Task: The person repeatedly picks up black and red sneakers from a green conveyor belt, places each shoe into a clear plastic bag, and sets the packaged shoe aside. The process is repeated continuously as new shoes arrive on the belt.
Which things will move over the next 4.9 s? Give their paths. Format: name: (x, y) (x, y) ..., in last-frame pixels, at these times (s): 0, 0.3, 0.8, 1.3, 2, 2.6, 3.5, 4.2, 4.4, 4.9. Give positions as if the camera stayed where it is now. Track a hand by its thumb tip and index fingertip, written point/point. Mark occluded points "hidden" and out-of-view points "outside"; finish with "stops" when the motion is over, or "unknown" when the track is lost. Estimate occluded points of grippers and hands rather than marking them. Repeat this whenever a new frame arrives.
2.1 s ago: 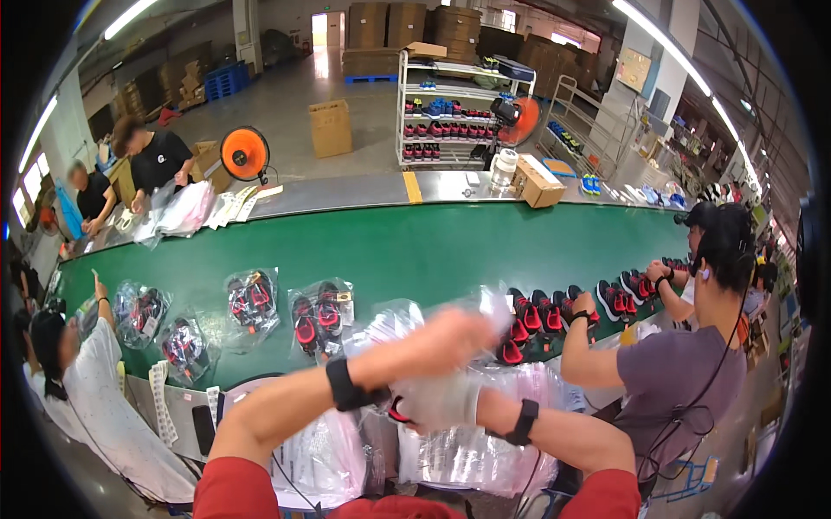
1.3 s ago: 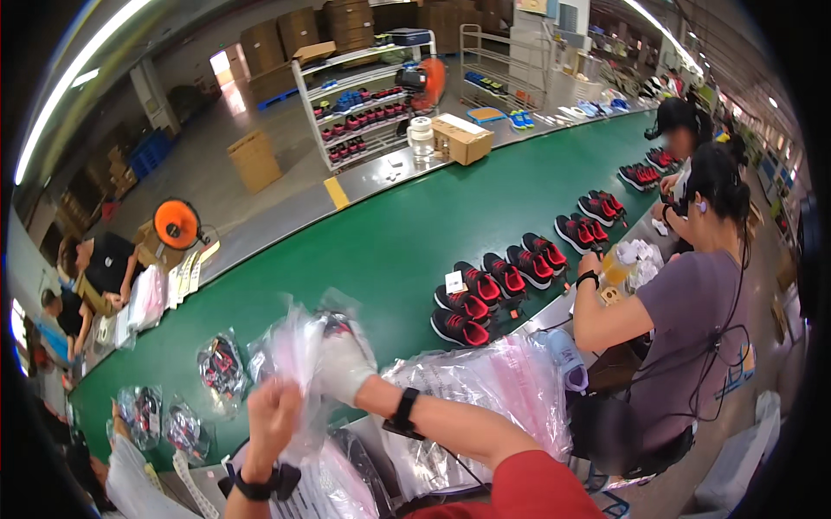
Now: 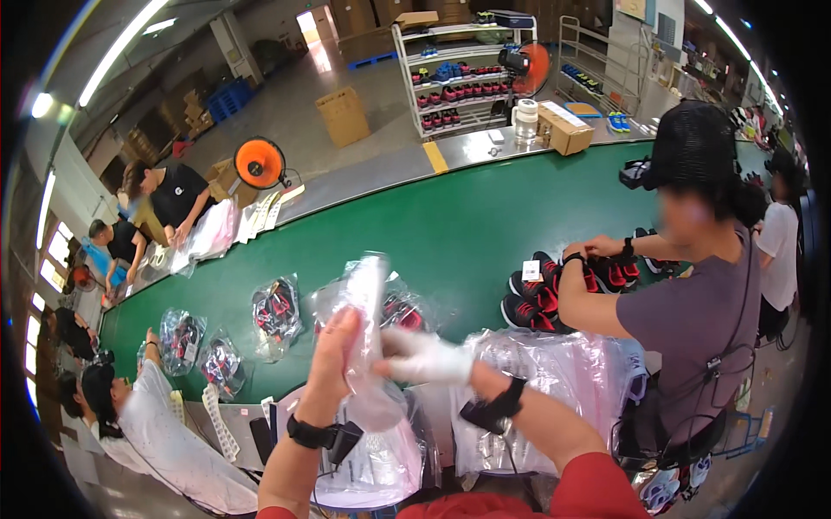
pair of black and red sneakers: (530, 304) (530, 304) (530, 304) (530, 304) (530, 304) (493, 304) (462, 284) (450, 357) (441, 415) (465, 299)
bunch of clear plastic bags: (364, 340) (379, 327) (418, 374) (340, 326) (392, 279) (382, 305) (358, 323) (385, 275) (445, 295) (399, 349)
left hand: (346, 311)/(356, 306) (320, 303)/(327, 302) (471, 449)/(476, 444) (335, 297)/(332, 305) (360, 246)/(358, 256) (335, 296)/(335, 299) (325, 305)/(329, 306) (464, 273)/(463, 280) (515, 351)/(521, 343) (418, 332)/(423, 329)
right hand: (377, 362)/(373, 344) (454, 330)/(464, 322) (409, 350)/(405, 330) (390, 339)/(390, 338) (499, 299)/(499, 298) (513, 329)/(510, 318) (459, 317)/(468, 304) (461, 400)/(469, 377) (449, 416)/(453, 395) (426, 354)/(427, 336)

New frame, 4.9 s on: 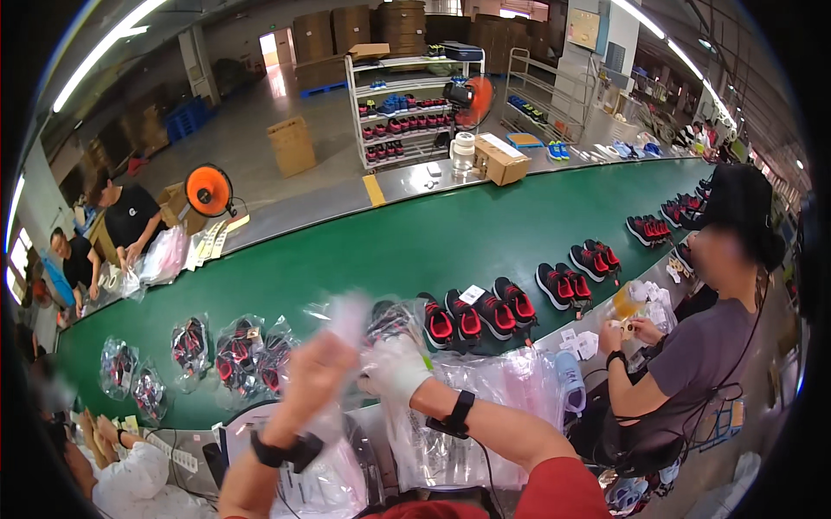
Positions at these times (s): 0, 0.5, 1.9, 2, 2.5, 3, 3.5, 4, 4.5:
pair of black and red sneakers: (390, 327) (342, 280) (283, 311) stops
pair of black and red sneakers: (449, 319) (449, 319) (449, 319) (449, 319) (449, 319) (412, 321) (423, 304) (397, 333) (373, 423)
bunch of clear plastic bags: (331, 376) (319, 335) (332, 360) (328, 353) (345, 319) (328, 343) (321, 348) (374, 318) (387, 323)
clear plastic bag: (391, 327) (342, 278) (282, 312) stops
left hand: (348, 360)/(353, 356) (320, 314)/(319, 322) (319, 352)/(317, 364) (295, 318)/(295, 334) (316, 312)/(312, 327) (296, 335)/(297, 344) (318, 310)/(322, 325) (425, 341)/(424, 334) (391, 295)/(383, 297)
right hand: (360, 381)/(361, 364) (322, 305)/(330, 305) (357, 378)/(357, 362) (347, 386)/(346, 374) (417, 364)/(431, 352) (405, 367)/(412, 353) (474, 290)/(450, 288) (425, 382)/(439, 372) (392, 465)/(401, 444)

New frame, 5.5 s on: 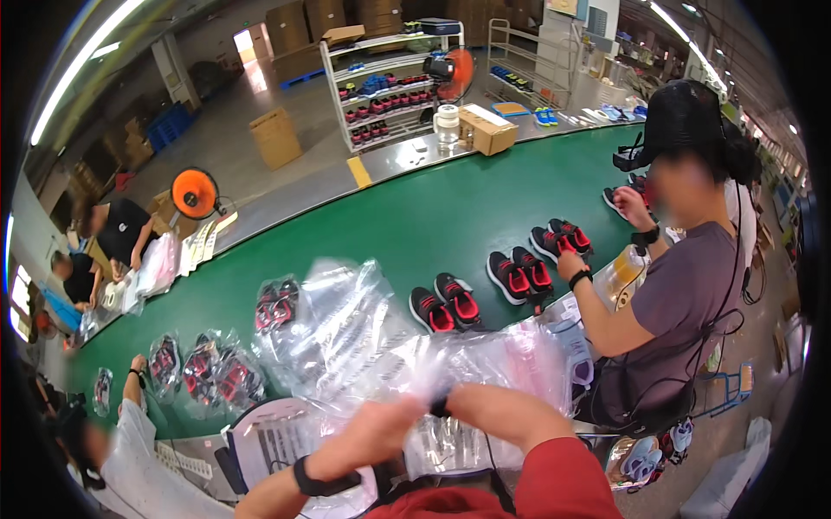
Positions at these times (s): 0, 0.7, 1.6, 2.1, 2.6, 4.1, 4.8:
pair of black and red sneakers: (444, 305) (444, 305) (444, 305) (423, 318) (425, 299) (420, 346) hidden
bunch of clear plastic bags: (357, 344) (362, 368) (345, 350) (337, 342) (337, 347) (380, 353) (393, 335)
left hand: (383, 385)/(382, 384) (327, 325)/(336, 328) (313, 325)/(312, 335) (299, 327)/(304, 339) (303, 322)/(311, 331) (403, 343)/(404, 344) (414, 369)/(417, 362)
right hand: (342, 358)/(336, 342) (378, 354)/(382, 365) (370, 382)/(367, 381) (425, 346)/(430, 341) (430, 304)/(432, 308) (398, 393)/(401, 389) (372, 365)/(373, 355)

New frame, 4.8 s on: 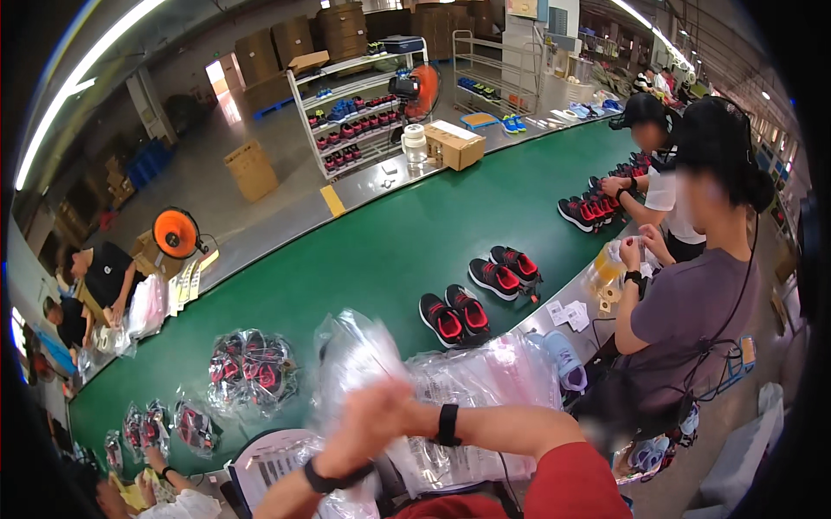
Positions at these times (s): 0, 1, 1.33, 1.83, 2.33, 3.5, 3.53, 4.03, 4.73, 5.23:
pair of black and red sneakers: (452, 317) (452, 317) (452, 317) (452, 317) (426, 331) (408, 373) (404, 367) (376, 436) (364, 383) (359, 354)
bunch of clear plastic bags: (357, 370) (329, 381) (359, 342) (321, 353) (335, 370) (337, 341) (334, 341) (334, 376) (354, 382) (310, 402)
left hand: (381, 399)/(383, 392) (274, 353)/(276, 341) (350, 365)/(354, 376) (282, 330)/(287, 347) (299, 357)/(306, 373) (353, 305)/(355, 314) (333, 294)/(338, 307) (394, 414)/(393, 403) (385, 422)/(391, 417) (311, 413)/(312, 419)
right hand: (345, 397)/(346, 387) (395, 359)/(398, 356) (355, 396)/(345, 377) (355, 406)/(353, 392) (425, 350)/(435, 343) (389, 438)/(400, 420) (389, 443)/(401, 424) (357, 451)/(355, 435) (359, 461)/(360, 453) (340, 406)/(348, 405)

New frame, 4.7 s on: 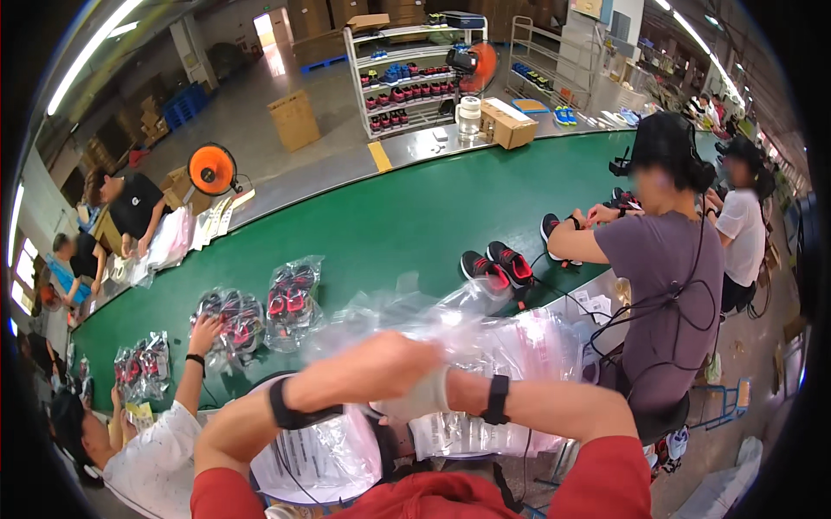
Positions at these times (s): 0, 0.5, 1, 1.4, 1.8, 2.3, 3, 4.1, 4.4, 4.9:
pair of black and red sneakers: (387, 341) (385, 311) (344, 289) (319, 275) stops
pair of black and red sneakers: (496, 267) (496, 267) (496, 267) (496, 267) (496, 267) (496, 267) (462, 278) (433, 323) (426, 343) (385, 399)
bunch of clear plastic bags: (396, 324) (340, 345) (375, 299) (336, 331) (383, 331) (420, 349) (378, 288) (358, 305) (382, 299) (417, 326)
clear plastic bag: hidden (397, 303) (340, 293) (304, 286) stops
left hand: (422, 369)/(429, 365) (340, 356)/(339, 364) (376, 337)/(372, 339) (307, 290)/(314, 293) (320, 288)/(328, 287) (430, 443)/(437, 436) (340, 263)/(343, 275) (373, 264)/(378, 269) (413, 245)/(413, 251) (451, 315)/(446, 315)
right hand: (382, 413)/(383, 405) (369, 354)/(376, 354) (339, 317)/(339, 312) (340, 319)/(340, 319) (449, 293)/(458, 290) (420, 334)/(418, 328) (465, 300)/(467, 287) (466, 339)/(474, 325) (423, 411)/(438, 391) (394, 455)/(401, 440)

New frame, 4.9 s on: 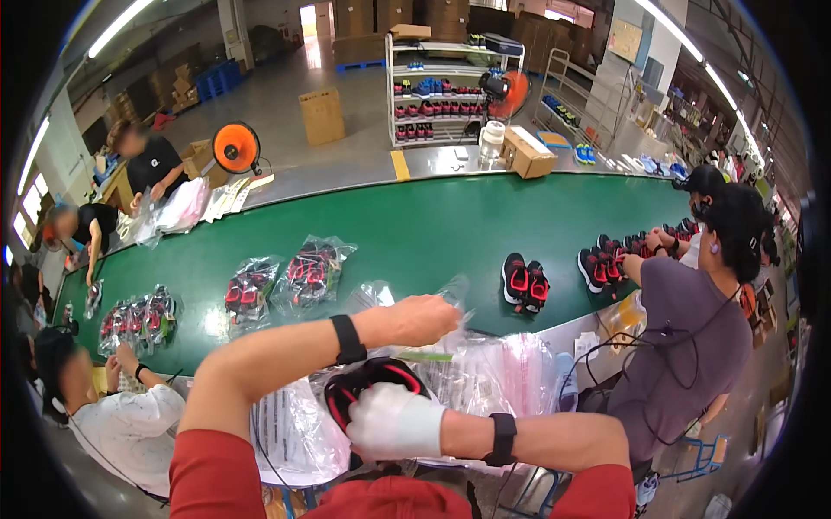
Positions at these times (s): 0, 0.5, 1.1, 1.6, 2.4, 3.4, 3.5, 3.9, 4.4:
pair of black and red sneakers: (370, 392) (426, 319) (390, 284) (368, 261) hidden (342, 270) stops
pair of black and red sneakers: (525, 282) (525, 282) (525, 282) (525, 282) (525, 282) (477, 295) (475, 298) (477, 277) (439, 335)
bunch of clear plastic bags: (415, 331) (378, 373) (393, 298) (344, 266) (383, 294) (397, 289) (396, 291) (374, 307) (394, 260)
clear plastic bag: hidden (419, 314) (386, 284) (362, 261) hidden (342, 270) stops
left hand: (449, 327)/(444, 326) (432, 398)/(433, 394) (431, 338)/(433, 332) (352, 280)/(351, 289) (369, 295)/(369, 306) (360, 263)/(355, 277) (358, 265)/(353, 279) (340, 273)/(338, 285) (425, 287)/(418, 300)
right hand: (367, 446)/(377, 433) (405, 376)/(408, 371) (380, 364)/(379, 354) (355, 283)/(357, 278) (379, 344)/(382, 330) (467, 316)/(475, 314) (464, 321)/(473, 319) (477, 283)/(478, 290) (426, 355)/(440, 348)

